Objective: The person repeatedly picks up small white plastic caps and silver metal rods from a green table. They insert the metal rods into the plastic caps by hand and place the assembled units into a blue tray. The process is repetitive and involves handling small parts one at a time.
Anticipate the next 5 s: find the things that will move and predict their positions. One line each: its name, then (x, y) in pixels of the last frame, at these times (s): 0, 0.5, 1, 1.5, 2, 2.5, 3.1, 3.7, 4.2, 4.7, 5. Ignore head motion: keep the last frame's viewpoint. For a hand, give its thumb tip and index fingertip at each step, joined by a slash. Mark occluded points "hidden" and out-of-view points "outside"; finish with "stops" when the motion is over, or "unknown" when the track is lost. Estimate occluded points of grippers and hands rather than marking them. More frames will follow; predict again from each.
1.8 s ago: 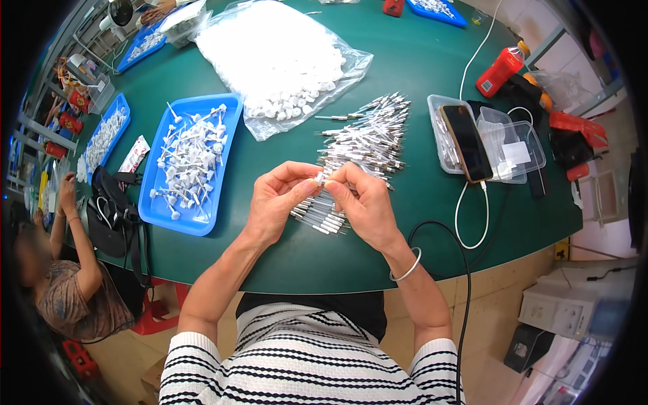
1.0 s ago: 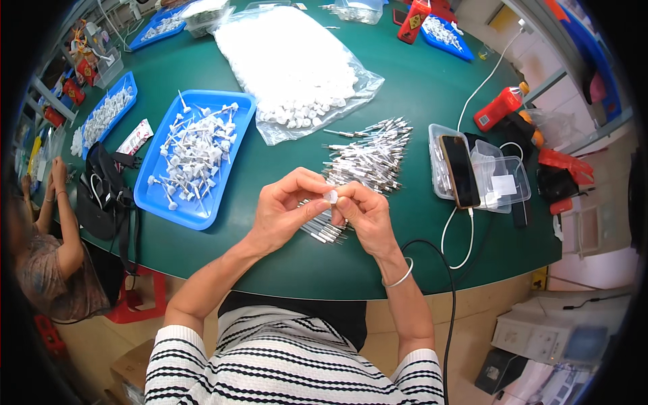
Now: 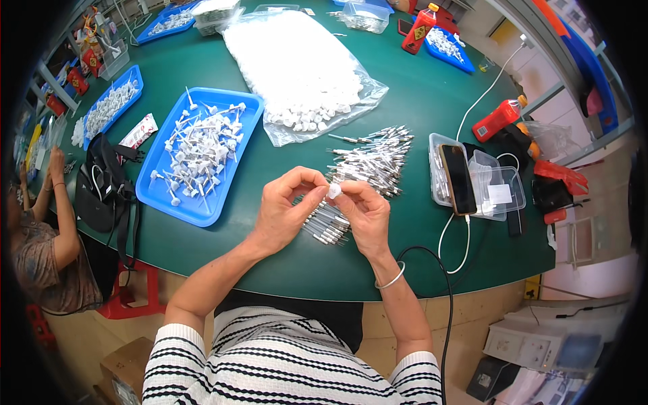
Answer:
thin silver metal rod: hidden hidden hidden hidden hidden hidden hidden hidden (355, 174) (373, 175) (389, 175)
left hand: (325, 191)/(324, 187) (322, 193)/(321, 187) (318, 185)/(323, 192) (318, 183)/(323, 191) (320, 185)/(320, 188) (317, 183)/(322, 190) (265, 138)/(260, 153) (333, 134)/(331, 133) (332, 181)/(337, 179) (316, 127)/(321, 122) (321, 131)/(324, 125)
right hand: (336, 199)/(336, 189) (337, 198)/(340, 187) (335, 201)/(337, 191) (335, 202)/(337, 193) (336, 200)/(339, 190) (335, 202)/(337, 192) (357, 188)/(364, 170) (395, 176)/(403, 158) (352, 191)/(353, 176) (368, 178)/(369, 176) (378, 177)/(375, 174)

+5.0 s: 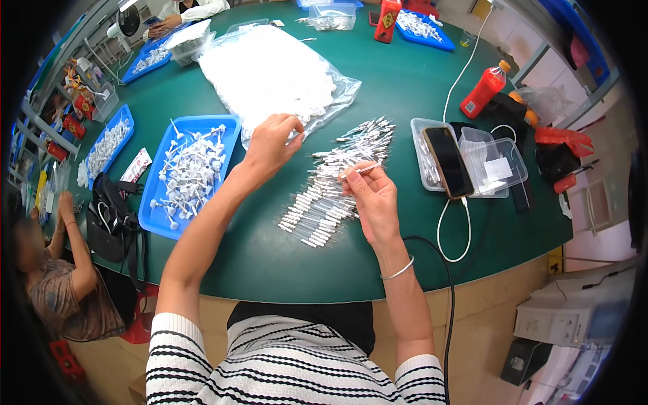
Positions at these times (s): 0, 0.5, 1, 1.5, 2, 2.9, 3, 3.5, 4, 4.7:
small white plastic cap: (294, 134) (311, 190) (308, 190) (309, 191) stops
thin silver metal rod: (363, 169) (336, 180) (340, 179) (341, 184) (342, 180) (345, 180) (345, 180) (343, 182) (335, 188) (332, 188)
left hand: (296, 138)/(298, 131) (310, 193)/(311, 180) (298, 188)/(310, 179) (301, 188)/(311, 181) (301, 188)/(311, 181) (305, 190)/(314, 183) stops
right hand: (351, 173)/(350, 171) (335, 184)/(328, 180) (333, 184)/(332, 177) (327, 188)/(329, 184) (330, 186)/(331, 180) (331, 184)/(333, 182) (332, 183)/(333, 181) (328, 185)/(332, 184) (321, 190)/(328, 188) (319, 190)/(328, 189)

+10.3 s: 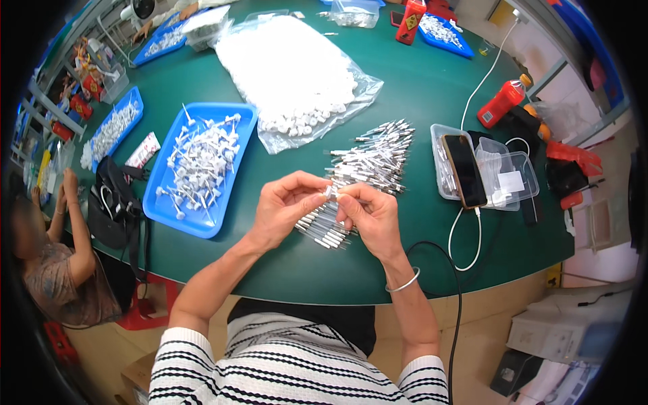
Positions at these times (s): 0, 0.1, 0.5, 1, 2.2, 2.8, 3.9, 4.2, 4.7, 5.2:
small white plastic cap: (331, 190) (332, 192) (331, 192) (335, 201) (321, 212) (333, 189) (333, 190) stops
thin silver metal rod: (339, 194) (339, 195) hidden hidden hidden hidden hidden hidden hidden (323, 184)
left hand: (321, 198)/(326, 184) (322, 199)/(327, 185) (326, 203)/(327, 185) (328, 213)/(331, 197) (317, 206)/(316, 206) (319, 192)/(317, 189) (322, 193)/(318, 191) (323, 194)/(320, 192) (323, 196)/(322, 194) (317, 189)/(316, 193)
right hand: (341, 197)/(335, 198) (341, 197)/(335, 198) (341, 198)/(333, 194) (343, 202)/(334, 205) (329, 213)/(324, 208) (336, 197)/(338, 187) (340, 197)/(344, 187) stops

